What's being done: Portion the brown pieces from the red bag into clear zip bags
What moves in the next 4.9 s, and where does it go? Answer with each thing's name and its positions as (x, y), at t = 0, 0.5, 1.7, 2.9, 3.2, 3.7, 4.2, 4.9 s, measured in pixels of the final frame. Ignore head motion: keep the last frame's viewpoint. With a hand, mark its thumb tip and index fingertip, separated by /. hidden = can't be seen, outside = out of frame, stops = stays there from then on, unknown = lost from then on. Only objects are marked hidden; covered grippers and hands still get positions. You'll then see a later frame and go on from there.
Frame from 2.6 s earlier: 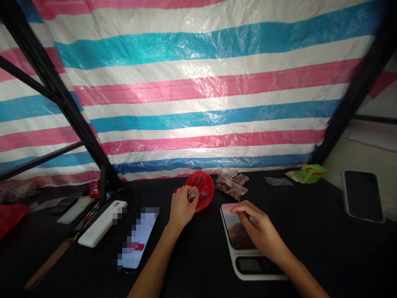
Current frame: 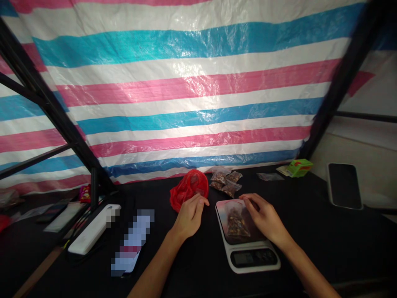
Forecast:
clear zip bag of brown pieces: (236, 223) (236, 223) (188, 192) (187, 195) (185, 194) (183, 189) (213, 213) (237, 220)
left hand: (202, 199)/(209, 207) (204, 200)/(210, 210) (190, 192)/(190, 194) (188, 197)/(187, 199) (186, 195)/(187, 195) (190, 187)/(187, 186) (224, 220)/(218, 206) (202, 198)/(210, 199)
right hand: (244, 198)/(240, 199) (242, 200)/(238, 202) (238, 206)/(232, 198) (238, 207)/(232, 209) (238, 207)/(232, 209) (237, 208)/(231, 211) (223, 222)/(217, 219) (255, 195)/(251, 189)

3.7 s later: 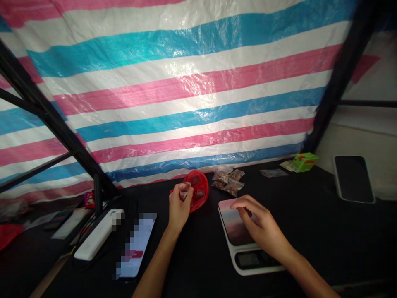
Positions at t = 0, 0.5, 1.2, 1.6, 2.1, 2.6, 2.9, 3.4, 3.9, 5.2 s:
clear zip bag of brown pieces: (184, 190) (216, 214) (241, 219) (241, 219) (241, 219) (230, 216) (219, 212) (191, 191) (188, 192) (188, 195)
left hand: (191, 188)/(188, 187) (227, 220)/(220, 206) (203, 199)/(211, 199) (203, 199)/(211, 203) (205, 200)/(211, 206) (225, 217)/(222, 200) (222, 218)/(221, 201) (188, 195)/(192, 184) (189, 195)/(189, 184) (189, 197)/(192, 187)
right hand: (239, 207)/(233, 211) (226, 223)/(219, 220) (258, 193)/(253, 187) (254, 195)/(249, 193) (251, 196)/(247, 196) (238, 206)/(237, 207) (228, 217)/(226, 215) (245, 207)/(239, 203) (248, 204)/(242, 202) (247, 203)/(241, 203)

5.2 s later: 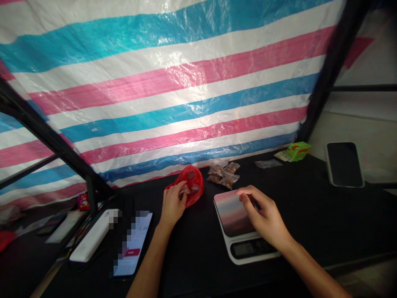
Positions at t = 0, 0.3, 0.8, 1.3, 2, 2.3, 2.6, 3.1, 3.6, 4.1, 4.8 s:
clear zip bag of brown pieces: (184, 190) (182, 188) (201, 203) (212, 207) (243, 215) (243, 215) (243, 215) (241, 214) (221, 197) (205, 194) (183, 188)
left hand: (185, 193)/(187, 183) (182, 189)/(183, 180) (205, 199)/(201, 184) (219, 214)/(208, 191) (202, 196)/(208, 189) (207, 203)/(215, 203) (207, 204)/(214, 205) (207, 204)/(215, 206) (217, 206)/(222, 197) (206, 198)/(208, 189) (180, 192)/(183, 185)
right hand: (241, 196)/(236, 196) (242, 196)/(236, 196) (221, 217)/(211, 206) (224, 211)/(221, 213) (253, 185)/(248, 181) (249, 187)/(244, 186) (247, 188)/(243, 187) (238, 199)/(238, 188) (225, 207)/(223, 194) (221, 220)/(210, 205) (233, 204)/(222, 197)

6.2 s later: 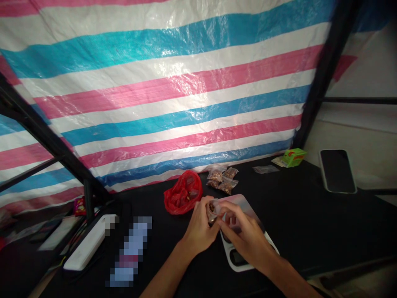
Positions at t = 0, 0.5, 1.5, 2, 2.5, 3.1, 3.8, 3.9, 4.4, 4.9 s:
clear zip bag of brown pieces: (215, 212) (237, 219) (238, 218) (238, 218) (222, 212) (185, 193) (182, 193) (182, 193) (181, 195) (180, 192)
left hand: (220, 219)/(215, 201) (211, 211)/(209, 191) (204, 204)/(211, 202) (206, 208)/(215, 209) (231, 229)/(222, 202) (182, 198)/(182, 190) (179, 198)/(181, 185) (179, 198)/(181, 185) (183, 197)/(183, 187) (183, 192)/(179, 183)
right hand: (221, 222)/(216, 208) (240, 200)/(238, 202) (243, 196)/(238, 192) (242, 197)/(237, 195) (227, 215)/(224, 215) (233, 210)/(225, 203) stops

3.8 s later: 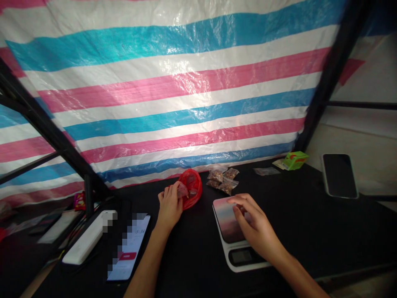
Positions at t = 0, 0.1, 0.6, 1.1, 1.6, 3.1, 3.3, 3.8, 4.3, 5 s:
clear zip bag of brown pieces: (182, 191) (182, 192) (181, 193) (180, 190) (215, 214) (234, 219) (233, 218) (225, 216) (223, 215) (225, 221)
left hand: (179, 197)/(181, 184) (179, 197)/(181, 183) (183, 195)/(184, 186) (183, 190)/(179, 182) (219, 220)/(214, 195) (201, 201)/(207, 202) (204, 201)/(210, 203) (217, 206)/(222, 205) (216, 205)/(220, 208) (219, 209)/(222, 212)
right hand: (236, 207)/(228, 203) (236, 208)/(228, 204) (235, 209)/(227, 203) (234, 209)/(226, 203) (222, 224)/(217, 223) (245, 197)/(240, 198) (241, 201)/(237, 199) (233, 207)/(231, 202) (232, 207)/(232, 195) (228, 212)/(229, 198)

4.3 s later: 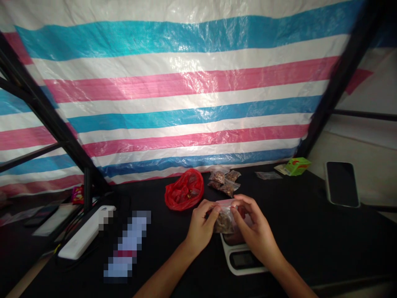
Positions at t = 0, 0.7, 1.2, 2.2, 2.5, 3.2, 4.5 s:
red plastic bag: (184, 190) (184, 190) (184, 190) (193, 189) (189, 192) (190, 198) (183, 198)
clear zip bag of brown pieces: (225, 217) (227, 223) (226, 227) hidden hidden hidden hidden
small clear plastic cup: (192, 179) (192, 179) (192, 179) (192, 179) (195, 185) (202, 199) (251, 201)
left hand: (218, 206)/(222, 210) (222, 211)/(224, 213) (225, 213)/(224, 219) (179, 197)/(179, 182) (178, 196)/(176, 184) (170, 196)/(167, 185) (183, 202)/(186, 188)
right hand: (235, 209)/(235, 197) (230, 213)/(232, 200) (229, 215)/(230, 203) (226, 196)/(221, 193) (195, 191)/(191, 195) (202, 204)/(194, 195) (200, 211)/(194, 212)

